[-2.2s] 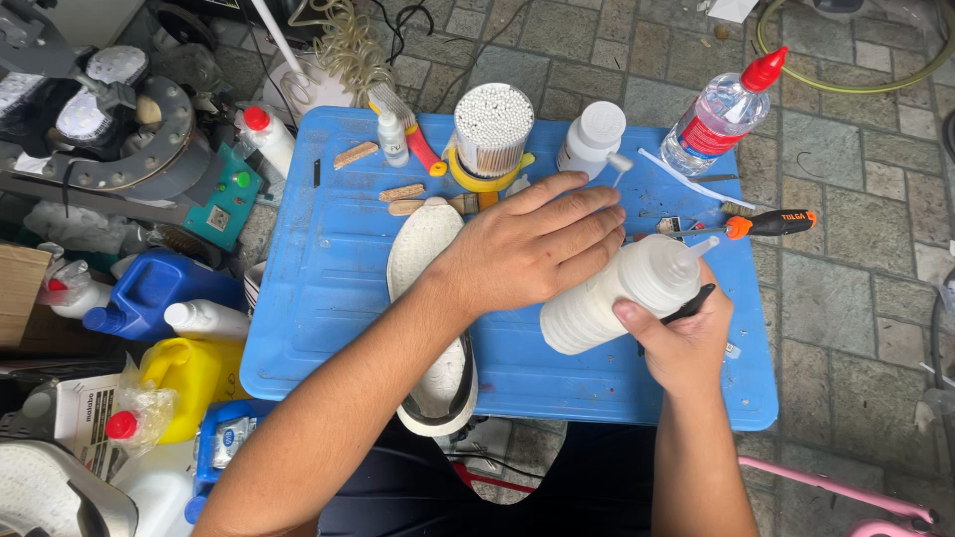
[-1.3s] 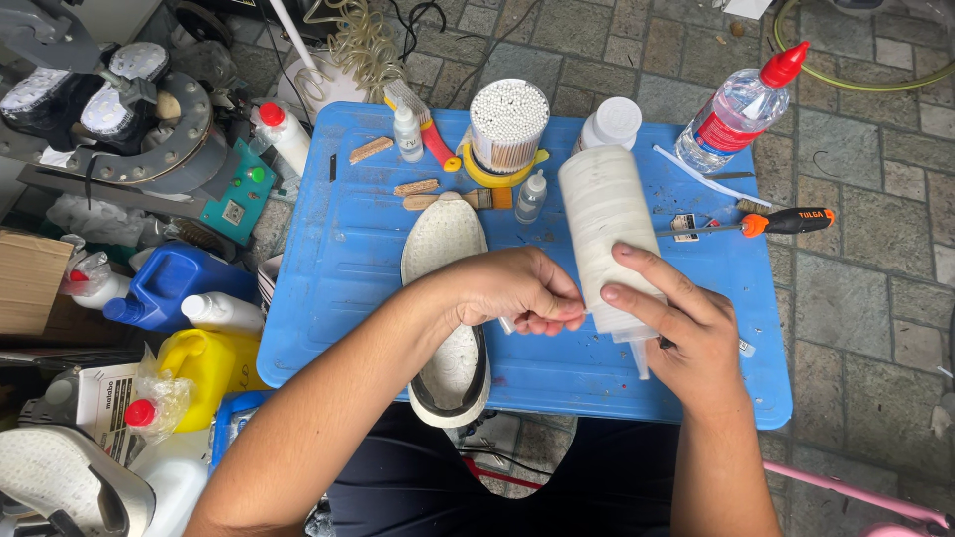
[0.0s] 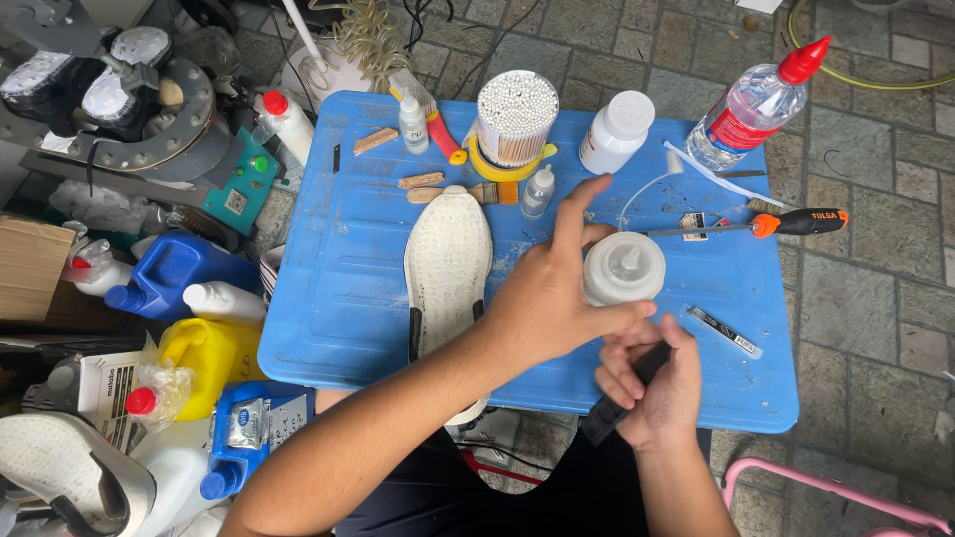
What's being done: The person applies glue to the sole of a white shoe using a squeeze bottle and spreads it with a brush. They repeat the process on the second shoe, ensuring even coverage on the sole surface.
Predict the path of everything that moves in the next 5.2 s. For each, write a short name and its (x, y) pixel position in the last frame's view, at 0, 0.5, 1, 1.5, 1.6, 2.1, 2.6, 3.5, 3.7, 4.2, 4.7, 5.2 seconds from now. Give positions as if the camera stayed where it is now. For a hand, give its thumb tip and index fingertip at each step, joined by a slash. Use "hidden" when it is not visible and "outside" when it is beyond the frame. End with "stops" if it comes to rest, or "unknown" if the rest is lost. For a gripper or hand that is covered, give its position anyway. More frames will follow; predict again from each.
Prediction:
translucent white glue squeeze bottle: (622, 272) (618, 273) (614, 271) (612, 274) (611, 277) (560, 283) (559, 279) (630, 203) (620, 198) (604, 191) (604, 190) (602, 202)
black glue brush: (627, 391) (593, 350) (591, 351) (593, 355) (590, 356) (547, 370) (542, 363) (621, 268) (613, 264) (600, 254) (598, 253) (603, 264)
left hand: (645, 314)/(596, 179) (575, 312)/(581, 259) (567, 300)/(576, 283) (499, 261)/(490, 244) (439, 229)/(425, 214) (418, 221)/(424, 219) (443, 261)/(464, 245) (451, 252)/(446, 245) (449, 250)/(444, 243) (446, 249)/(441, 244) stops
right hand: (676, 316)/(619, 330) (676, 265)/(611, 261) (668, 262)/(600, 262) (674, 268)/(605, 261) (675, 267)/(605, 258) (617, 255)/(538, 262) (618, 257)/(544, 259) (657, 203)/(634, 207) (640, 200)/(628, 202) (615, 195)/(613, 195) (614, 192)/(620, 192) (610, 206)/(617, 203)

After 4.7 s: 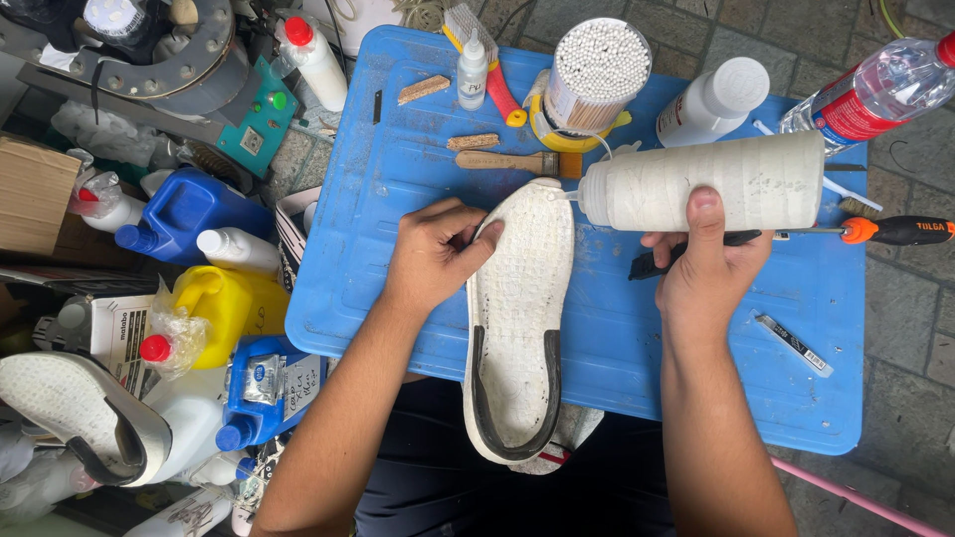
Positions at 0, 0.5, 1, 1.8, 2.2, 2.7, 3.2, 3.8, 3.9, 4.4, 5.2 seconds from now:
translucent white glue squeeze bottle: (701, 185) (694, 199) (687, 212) (664, 241) (654, 257) (653, 273) (656, 256) (672, 255) (688, 256) (713, 227) (713, 227)
black glue brush: (675, 254) (676, 265) (717, 264) (700, 288) (695, 302) (696, 316) (653, 328) (649, 355) (654, 350) (635, 384) (633, 269)
white shoe sole with black heel trim: (518, 319) (518, 317) (515, 315) (501, 317) (500, 318) (501, 320) (503, 324) (507, 328) (508, 329) (502, 349) (472, 359)
left hand: (497, 228)/(490, 226) (496, 224)/(488, 225) (493, 221)/(485, 222) (487, 220)/(479, 224) (486, 220)/(478, 226) (486, 220)/(477, 226) (487, 219)/(475, 228) (491, 221)/(484, 230) (493, 223)/(488, 231) (474, 248)/(468, 254) (463, 261)/(445, 276)
right hand: (710, 188)/(707, 186) (699, 202)/(701, 197) (681, 216)/(688, 212) (653, 249)/(661, 239) (643, 268)/(655, 254) (636, 289)/(649, 273) (700, 244)/(654, 251) (700, 240)/(634, 245) (709, 245)/(646, 243) (692, 304)/(662, 306) (612, 265)/(623, 261)

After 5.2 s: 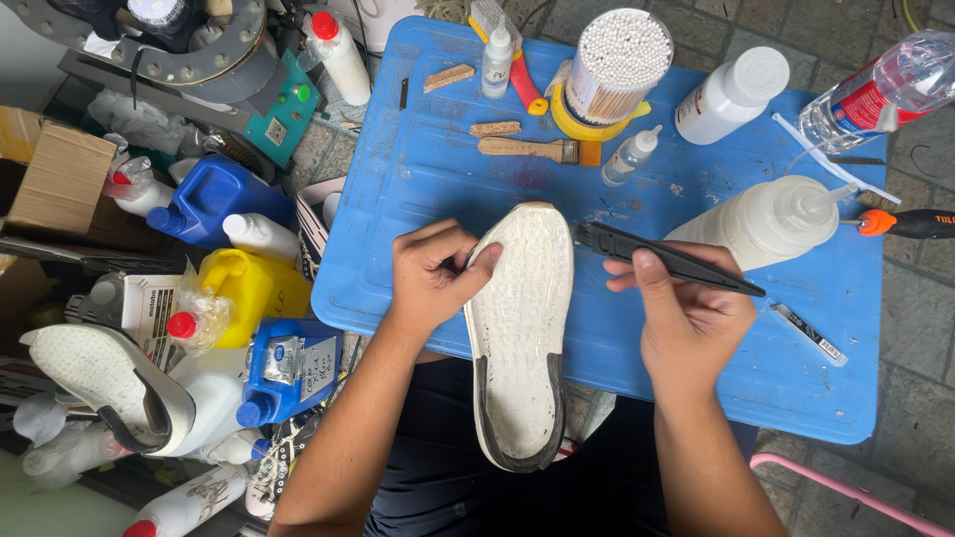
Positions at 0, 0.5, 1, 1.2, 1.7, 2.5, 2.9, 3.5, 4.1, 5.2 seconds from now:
black glue brush: (667, 260) (652, 228) (645, 230) (625, 241) (615, 265) (622, 281) (624, 289) (635, 268) (628, 295) (624, 303)
white shoe sole with black heel trim: (519, 336) (519, 334) (516, 333) (516, 331) (516, 331) (513, 317) (512, 312) (510, 303) (505, 293) (507, 288)
left hand: (492, 248)/(474, 261) (493, 247)/(473, 262) (489, 244)/(470, 262) (488, 243)/(466, 261) (486, 241)/(462, 262) (470, 242)/(440, 271) (465, 239)/(436, 272) (459, 234)/(428, 266) (455, 227)/(432, 257) (459, 221)/(435, 252)
right hand: (646, 255)/(656, 252) (627, 225)/(636, 221) (618, 227)/(629, 226) (599, 241)/(608, 237) (588, 266)/(602, 270) (594, 277)/(607, 289) (594, 284)/(606, 291) (606, 261)/(620, 273) (596, 295)/(610, 297) (599, 303)/(614, 308)

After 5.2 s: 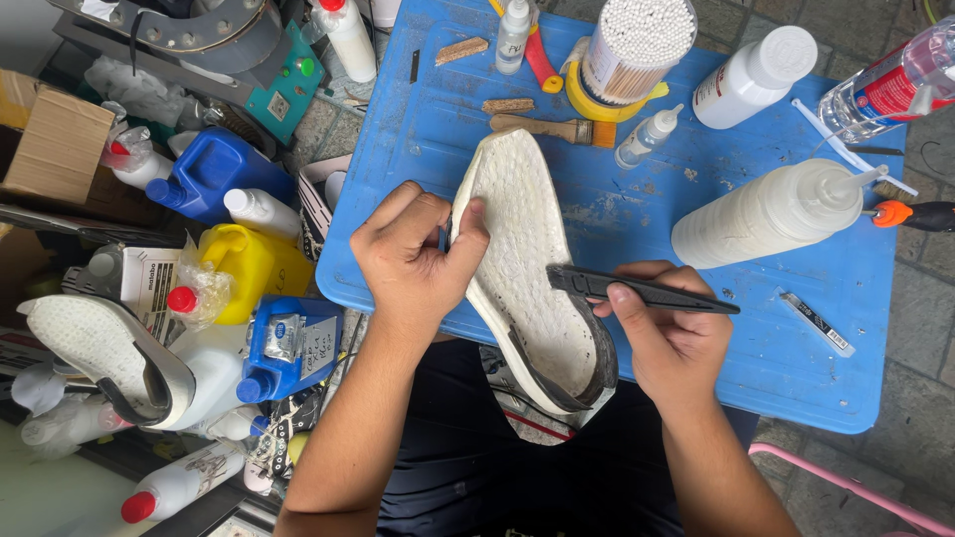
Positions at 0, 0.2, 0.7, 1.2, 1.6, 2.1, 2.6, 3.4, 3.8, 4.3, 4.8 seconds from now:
translucent white glue squeeze bottle: (767, 213) (767, 213) (767, 213) (767, 213) (767, 213) (767, 213) (767, 213) (767, 213) (767, 213) (767, 213) (742, 251)
black glue brush: (643, 292) (652, 296) (653, 313) (650, 325) (653, 327) (644, 334) (694, 312) (688, 310) (700, 337) (681, 299) (712, 320)
white shoe sole with black heel trim: (525, 273) (526, 272) (525, 268) (523, 266) (522, 263) (516, 253) (493, 230) (498, 205) (494, 165) (497, 180) (508, 179)
left hand: (478, 203)/(453, 234) (474, 200)/(449, 229) (470, 193)/(446, 227) (470, 192)/(443, 228) (468, 188)/(440, 226) (463, 186)/(431, 224) (412, 188)/(413, 214) (446, 214)/(446, 168) (444, 117)/(479, 110) (454, 159)/(492, 134) (473, 147)/(493, 122)
right hand: (617, 292)/(632, 297) (626, 299)/(637, 300) (620, 309)/(636, 311) (618, 321)/(640, 334) (621, 321)/(648, 339) (610, 328)/(630, 337) (723, 308)/(696, 308) (743, 299)/(698, 296) (772, 305)/(750, 295) (806, 260)/(673, 206) (745, 284)/(733, 248)

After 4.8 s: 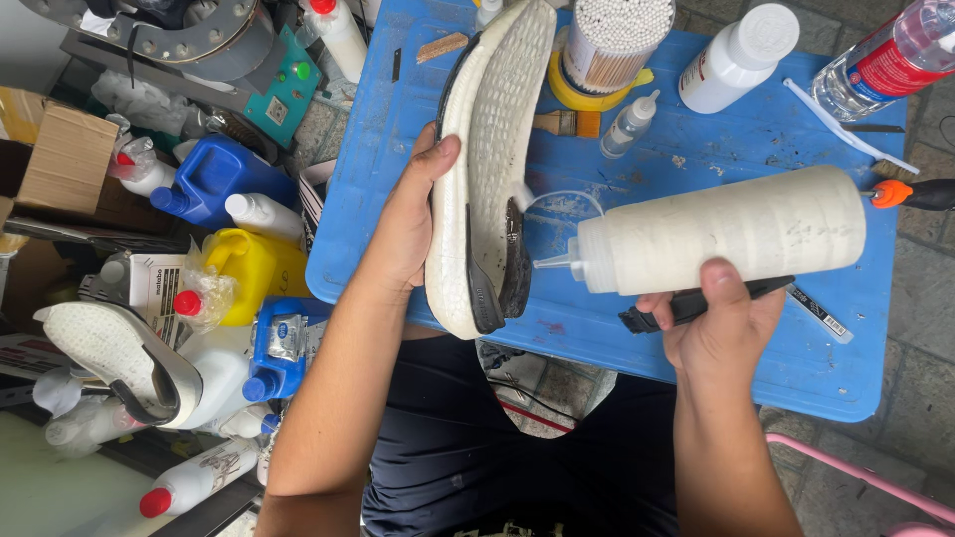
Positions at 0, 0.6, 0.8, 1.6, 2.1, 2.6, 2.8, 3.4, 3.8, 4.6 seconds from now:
translucent white glue squeeze bottle: (716, 233) (675, 241) (665, 239) (653, 257) (650, 255) (621, 233) (615, 230) (741, 207) (744, 199) (744, 199)
black glue brush: (691, 304) (710, 303) (702, 300) (691, 314) (691, 308) (611, 321) (613, 326) (696, 321) (650, 341) (582, 267)
white shoe sole with black heel trim: (486, 172) (484, 170) (483, 170) (459, 163) (434, 155) (448, 159) (459, 161) (493, 178) (492, 185) (464, 179)
left hand: (446, 141)/(471, 116) (442, 147)/(471, 118) (440, 149)/(470, 116) (415, 152)/(435, 86) (383, 173)/(402, 101) (394, 170)/(420, 121) (406, 161)/(437, 119) (450, 152)/(479, 140) (463, 159)/(482, 138) (434, 163)/(444, 140)
right hand: (720, 266)/(712, 231) (650, 272)/(671, 241) (642, 268)/(663, 231) (630, 289)/(644, 260) (638, 281)/(637, 260) (677, 233)/(622, 236) (685, 222)/(618, 219) (764, 227)/(678, 218) (705, 282)/(650, 296) (565, 260)/(570, 246)

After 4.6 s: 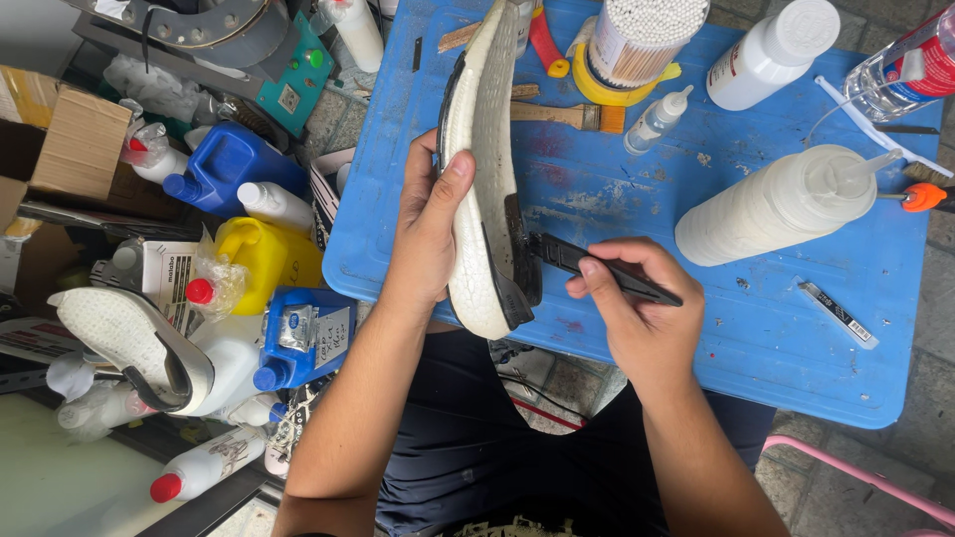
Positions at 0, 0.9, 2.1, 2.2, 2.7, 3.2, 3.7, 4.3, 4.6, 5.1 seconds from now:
black glue brush: (604, 270) (599, 279) (581, 273) (595, 270) (595, 280) (587, 261) (572, 251) (601, 241) (615, 247) (599, 241)
white shoe sole with black heel trim: (486, 176) (477, 166) (472, 159) (472, 157) (447, 158) (442, 214) (458, 249) (429, 266) (416, 273) (408, 278)
left hand: (457, 159)/(466, 136) (459, 168)/(451, 128) (467, 223)/(429, 140) (468, 222)/(427, 142) (427, 223)/(392, 134) (445, 323)/(379, 201) (474, 346)/(395, 238) (466, 352)/(367, 261) (454, 360)/(374, 252) (436, 360)/(372, 238)
right hand: (588, 263)/(593, 248) (576, 265)/(583, 257) (561, 269)/(567, 261) (579, 261)/(585, 252) (576, 269)/(581, 261) (573, 250)/(576, 247) (557, 240)/(560, 239) (597, 228)/(597, 228) (623, 234)/(622, 233) (614, 228)/(606, 230)

